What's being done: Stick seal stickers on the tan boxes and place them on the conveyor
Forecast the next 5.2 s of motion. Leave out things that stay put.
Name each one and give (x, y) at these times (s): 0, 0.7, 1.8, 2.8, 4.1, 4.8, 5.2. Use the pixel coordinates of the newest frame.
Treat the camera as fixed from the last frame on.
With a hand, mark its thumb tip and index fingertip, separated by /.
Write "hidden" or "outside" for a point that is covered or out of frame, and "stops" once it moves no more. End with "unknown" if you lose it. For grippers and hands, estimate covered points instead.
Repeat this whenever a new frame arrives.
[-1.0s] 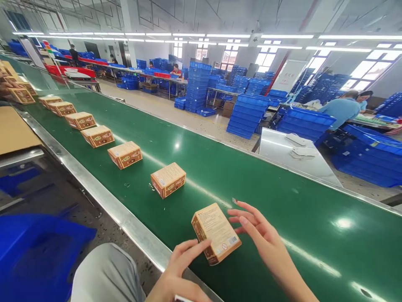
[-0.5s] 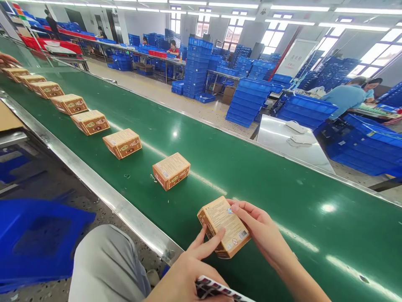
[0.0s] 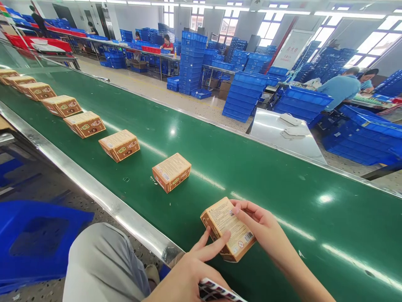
sheet of holographic seal stickers: (219, 292) (220, 287) (208, 277) (241, 296) (196, 265) (238, 292) outside
tan printed box: (229, 228) (251, 241) (251, 241) (251, 241) (251, 241) hidden hidden
tan printed box: (171, 172) (171, 172) (208, 200) (239, 217) outside stops
tan printed box: (119, 145) (119, 145) (119, 145) (119, 145) (204, 195) (223, 209) (234, 214)
left hand: (217, 252)/(216, 228) (213, 260)/(206, 282) (208, 261)/(203, 268) (249, 282)/(236, 291) (197, 233)/(192, 243) (228, 281)/(225, 291) (242, 296)/outside
right hand: (233, 207)/(235, 217) (261, 233)/(251, 227) (248, 198)/(241, 196) (244, 200)/(248, 206) (261, 204)/(251, 200) (232, 194)/(232, 202) (240, 200)/(245, 205)

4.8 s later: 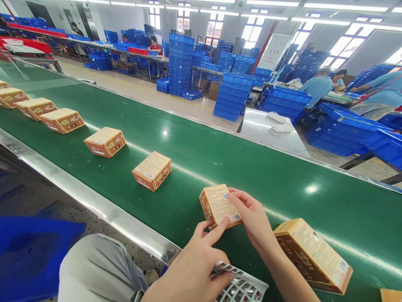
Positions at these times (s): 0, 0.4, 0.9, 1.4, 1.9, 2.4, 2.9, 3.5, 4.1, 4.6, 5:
sheet of holographic seal stickers: (239, 285) (253, 294) (222, 277) (202, 271) (205, 268) (226, 275) (245, 283) (210, 279) (203, 269) (199, 261) (215, 266)
tan printed box: (220, 206) (231, 211) (357, 282) (357, 282) (357, 282) (357, 282) (357, 282) (357, 282) (357, 282) hidden hidden
tan printed box: (152, 170) (152, 170) (152, 170) (152, 170) (201, 198) (213, 205) (229, 210) (356, 283) stops
tan printed box: (105, 142) (105, 142) (105, 142) (105, 142) (105, 142) (105, 142) (105, 142) (105, 142) (154, 168) (193, 189) (205, 194)
left hand: (228, 276)/(227, 286) (242, 288)/(245, 298) (214, 251)/(193, 263) (199, 239)/(189, 255) (201, 245)/(196, 258) (218, 261)/(219, 271) (235, 279)/(238, 287) (213, 253)/(194, 266) unknown
right hand: (227, 192)/(228, 199) (235, 197)/(240, 201) (250, 226)/(241, 221) (231, 239)/(227, 242) (230, 190)/(225, 192) (222, 191)/(223, 198) (235, 193)/(244, 186) (214, 240)/(206, 243) (243, 194)/(237, 192) (204, 174)/(203, 179) (211, 179)/(211, 185)

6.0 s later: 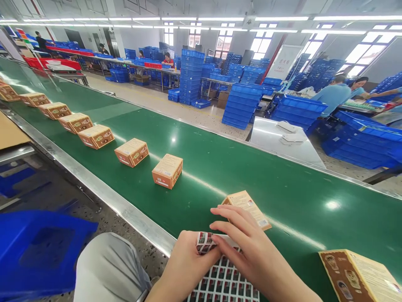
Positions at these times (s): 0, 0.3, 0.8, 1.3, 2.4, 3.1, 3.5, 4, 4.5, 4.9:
sheet of holographic seal stickers: (223, 275) (213, 271) (192, 239) (205, 261) (216, 271) (192, 244) (203, 259) (210, 268) (230, 274) (215, 262)
tan printed box: (168, 170) (168, 170) (183, 181) (195, 190) (352, 268) stops
tan printed box: (131, 152) (131, 152) (131, 152) (131, 152) (131, 152) (131, 152) (195, 187) (206, 194) (217, 201) (233, 208)
left hand: (219, 245)/(203, 255) (212, 242)/(201, 249) (188, 209)/(188, 213) (204, 227)/(205, 237) (213, 236)/(218, 234) (190, 211)/(188, 219) (206, 230)/(203, 240) (216, 244)/(215, 254) (231, 260)/(230, 270) (217, 233)/(213, 244)
right hand: (220, 235)/(213, 234) (224, 240)/(220, 246) (237, 188)/(233, 192) (205, 176)/(205, 180) (212, 223)/(203, 220) (221, 189)/(219, 193) (213, 177)/(210, 181) (213, 179)/(213, 185) (224, 188)/(231, 186) (240, 188)/(238, 186)

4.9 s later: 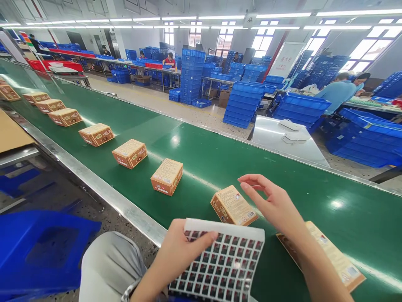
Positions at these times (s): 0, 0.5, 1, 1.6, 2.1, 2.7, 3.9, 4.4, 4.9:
sheet of holographic seal stickers: (217, 262) (209, 242) (209, 270) (202, 268) (202, 268) (214, 272) (253, 296) (233, 280) (229, 281)
tan printed box: (167, 176) (167, 176) (167, 176) (167, 176) (167, 176) (237, 211) (273, 230) outside outside
left hand: (218, 233)/(214, 243) (195, 214)/(186, 189) (208, 235)/(207, 228) (201, 233)/(192, 247) (202, 231)/(196, 244) (219, 246)/(213, 254) (262, 279)/(251, 280) (232, 251)/(229, 252) (227, 243)/(224, 253)
right hand: (241, 187)/(239, 185) (215, 216)/(213, 210) (217, 230)/(211, 225) (221, 228)/(213, 231) (221, 224)/(215, 233) (259, 198)/(257, 193) (285, 208)/(287, 205) (243, 239)/(237, 235) (243, 239)/(240, 246)

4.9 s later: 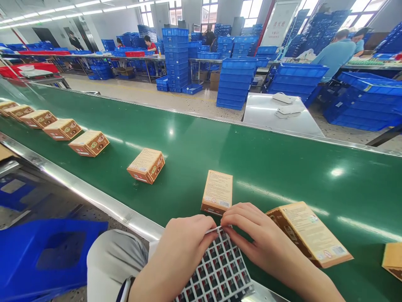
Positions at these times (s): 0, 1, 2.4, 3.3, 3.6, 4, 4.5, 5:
sheet of holographic seal stickers: (215, 268) (236, 277) (241, 271) (224, 272) (232, 275) (243, 280) (238, 274) (216, 270)
tan printed box: (217, 192) (251, 203) (364, 251) stops
tan printed box: (146, 165) (146, 165) (146, 165) (230, 195) (238, 197) (249, 201) (321, 253) (321, 253)
left hand: (214, 231)/(212, 241) (239, 261)/(237, 263) (241, 243)/(237, 240) (225, 247)/(224, 251) (231, 251)/(231, 256) (245, 259)/(244, 263) (237, 247)/(239, 250) (212, 240)/(212, 249)
right hand: (228, 226)/(224, 233) (259, 186)/(254, 191) (253, 233)/(247, 228) (259, 188)/(253, 188) (251, 185)/(247, 188) (258, 190)/(260, 195) (265, 204)/(262, 197) (231, 234)/(227, 239)

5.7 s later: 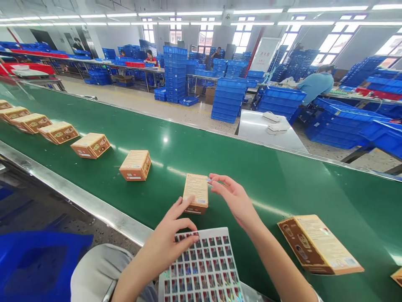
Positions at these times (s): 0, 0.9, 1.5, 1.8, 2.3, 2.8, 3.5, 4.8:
sheet of holographic seal stickers: (200, 268) (233, 279) (216, 270) (207, 268) (194, 259) (197, 263) (220, 269) (194, 259)
tan printed box: (196, 192) (218, 202) (268, 229) (268, 229) (268, 229) (268, 229) (268, 229) hidden
tan printed box: (136, 165) (136, 165) (136, 165) (136, 165) (136, 165) (192, 190) (209, 196) (246, 215)
left hand: (193, 233)/(195, 239) (219, 258)/(223, 263) (207, 243)/(205, 240) (198, 235)/(196, 247) (184, 230)/(182, 237) (196, 230)/(194, 235) (215, 245)/(214, 248) (181, 227)/(181, 239)
right hand: (214, 180)/(213, 182) (225, 190)/(233, 191) (215, 234)/(213, 235) (211, 227)/(210, 232) (208, 197)/(206, 194) (201, 175)/(201, 180) (217, 180)/(224, 177) (201, 221)/(199, 227)

